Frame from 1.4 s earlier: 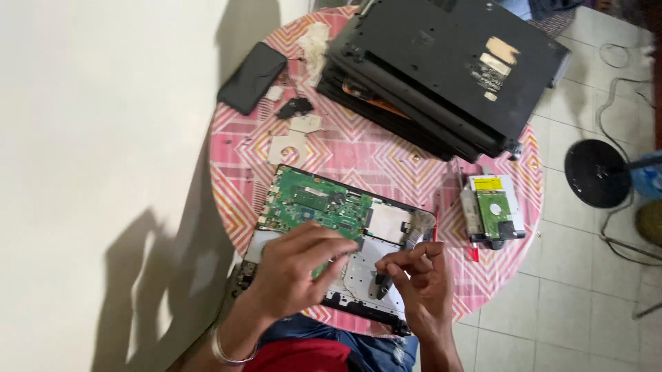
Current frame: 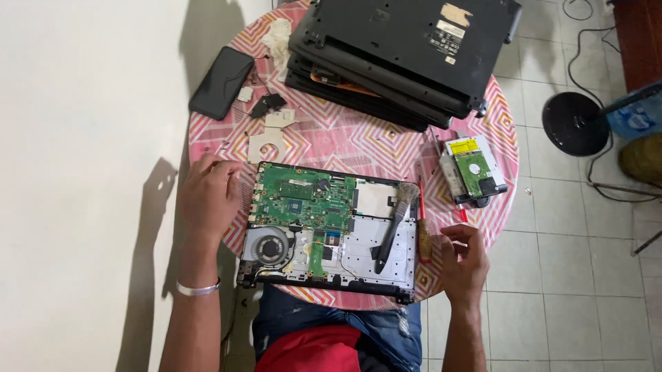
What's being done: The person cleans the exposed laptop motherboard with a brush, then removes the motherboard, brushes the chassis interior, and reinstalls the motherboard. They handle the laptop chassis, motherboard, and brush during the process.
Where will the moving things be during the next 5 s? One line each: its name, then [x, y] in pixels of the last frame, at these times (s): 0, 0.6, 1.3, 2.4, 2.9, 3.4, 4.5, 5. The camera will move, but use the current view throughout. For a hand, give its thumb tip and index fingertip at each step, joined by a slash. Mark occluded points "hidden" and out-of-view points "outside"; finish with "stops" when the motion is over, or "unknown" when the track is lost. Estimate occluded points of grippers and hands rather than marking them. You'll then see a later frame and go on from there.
black-handled paint brush: [395, 224] [394, 228] [395, 190] [396, 187] [425, 190] [402, 199] [445, 203] [461, 213]
left hand: [234, 176]/[239, 167] [237, 194]/[243, 189] [261, 196]/[252, 194] stops
right hand: [445, 239]/[449, 231] [412, 211]/[398, 206] [382, 199]/[379, 191] [380, 185]/[373, 178] [414, 192]/[413, 188] [389, 200]/[385, 191] [424, 197]/[423, 193] [441, 202]/[442, 194]

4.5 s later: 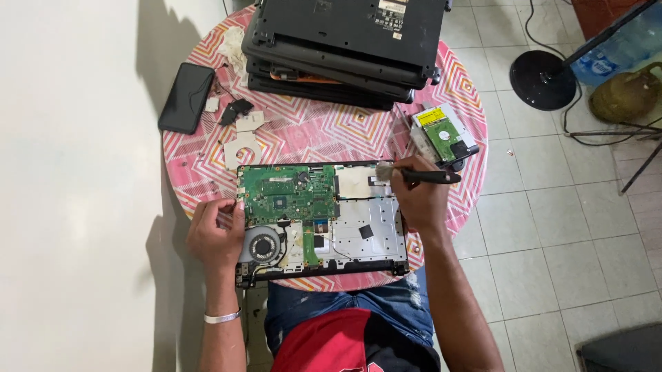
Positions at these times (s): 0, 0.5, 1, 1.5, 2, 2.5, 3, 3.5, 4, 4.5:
black-handled paint brush: [417, 176] [435, 182] [444, 191] [438, 209] [388, 258] [399, 253] [422, 233] [424, 215] [413, 210] [410, 211]
left hand: [242, 202]/[233, 204] [243, 203]/[234, 204] [239, 203]/[232, 204] [241, 203]/[232, 205] [235, 203]/[230, 205] [226, 201]/[230, 203] [228, 202]/[230, 205] [328, 226]/[324, 212] [335, 246]/[334, 241] [227, 227]/[225, 209]
right hand: [395, 173]/[393, 169] [412, 174]/[411, 167] [425, 179]/[421, 171] [420, 192]/[420, 185] [358, 256]/[354, 248] [371, 250]/[366, 240] [399, 218]/[400, 211] [422, 204]/[412, 190] [426, 207]/[412, 190] [410, 212]/[407, 196]

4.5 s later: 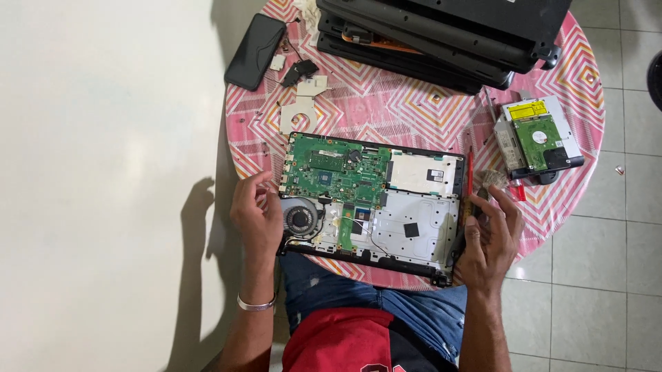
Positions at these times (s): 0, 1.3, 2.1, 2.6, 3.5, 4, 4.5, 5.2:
left hand: [269, 191]/[270, 173] [278, 192]/[278, 170] [278, 189]/[276, 171] [280, 191]/[277, 173] [278, 189]/[278, 171] [279, 190]/[279, 173] [278, 188]/[278, 171] [295, 188]/[291, 192]
right hand: [471, 220]/[472, 201] [386, 216]/[386, 195] stops

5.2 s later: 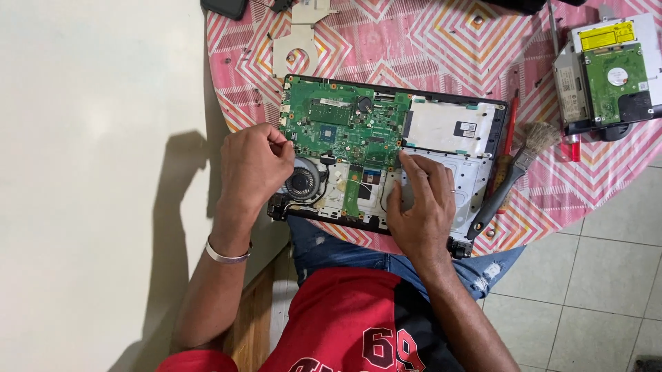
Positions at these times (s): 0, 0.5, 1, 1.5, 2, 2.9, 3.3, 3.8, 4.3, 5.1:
green laptop motherboard: [343, 123] [349, 123] [353, 118] [352, 116] [348, 117] [348, 114] [345, 112] [342, 113] [347, 116] [352, 113]
left hand: [289, 147]/[285, 152] [293, 149]/[284, 150] [289, 143]/[287, 146] [291, 144]/[293, 145] [283, 149]/[287, 147] [283, 145]/[278, 149] [277, 150]/[274, 155] [278, 144]/[276, 151] [331, 161]/[328, 147] [335, 152]/[329, 145]
right hand: [400, 184]/[400, 155] [402, 184]/[404, 156] [404, 177]/[408, 146] [404, 168]/[409, 142] [402, 167]/[407, 143] [392, 171]/[403, 143] [389, 171]/[400, 143] [390, 175]/[398, 145] [392, 177]/[401, 147] [398, 172]/[405, 144]

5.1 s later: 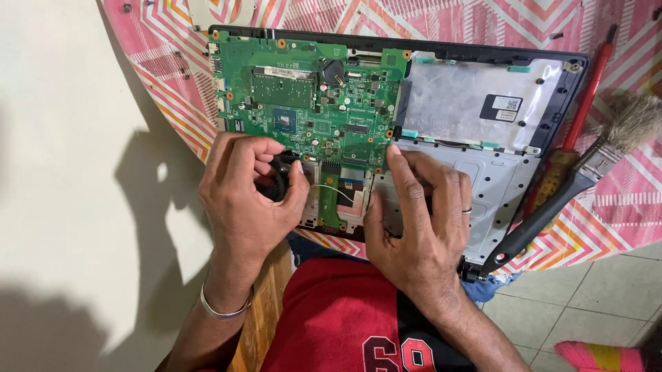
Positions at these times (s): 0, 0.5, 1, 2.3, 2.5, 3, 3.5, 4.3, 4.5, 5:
green laptop motherboard: [308, 99] [307, 98] [305, 99] [301, 97] [300, 95] [294, 97] stops
left hand: [292, 159]/[278, 153] [269, 163]/[262, 143] [220, 149]/[220, 141] [207, 131]/[208, 114] [210, 131]/[207, 111] [209, 138]/[205, 111] [209, 144]/[199, 112] [209, 147]/[195, 114] [208, 146]/[197, 112] [205, 138]/[199, 111]

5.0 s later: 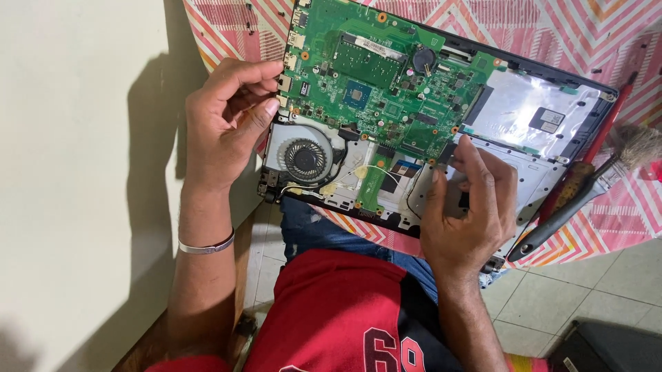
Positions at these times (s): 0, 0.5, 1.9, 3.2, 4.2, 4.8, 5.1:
green laptop motherboard: [382, 74] [376, 80] [375, 78] [388, 78] [398, 179] [403, 193] [396, 196]
left hand: [278, 97]/[278, 67] [317, 141]/[314, 122] [301, 95]/[280, 57] [282, 111]/[270, 61] [307, 170]/[299, 116] [356, 198]/[343, 188] [352, 197]/[342, 184]
right hand: [443, 166]/[466, 142] [431, 160]/[449, 135] [434, 151]/[453, 125] [437, 155]/[473, 145] [415, 236]/[457, 219] [396, 230]/[447, 220] [400, 236]/[441, 232]

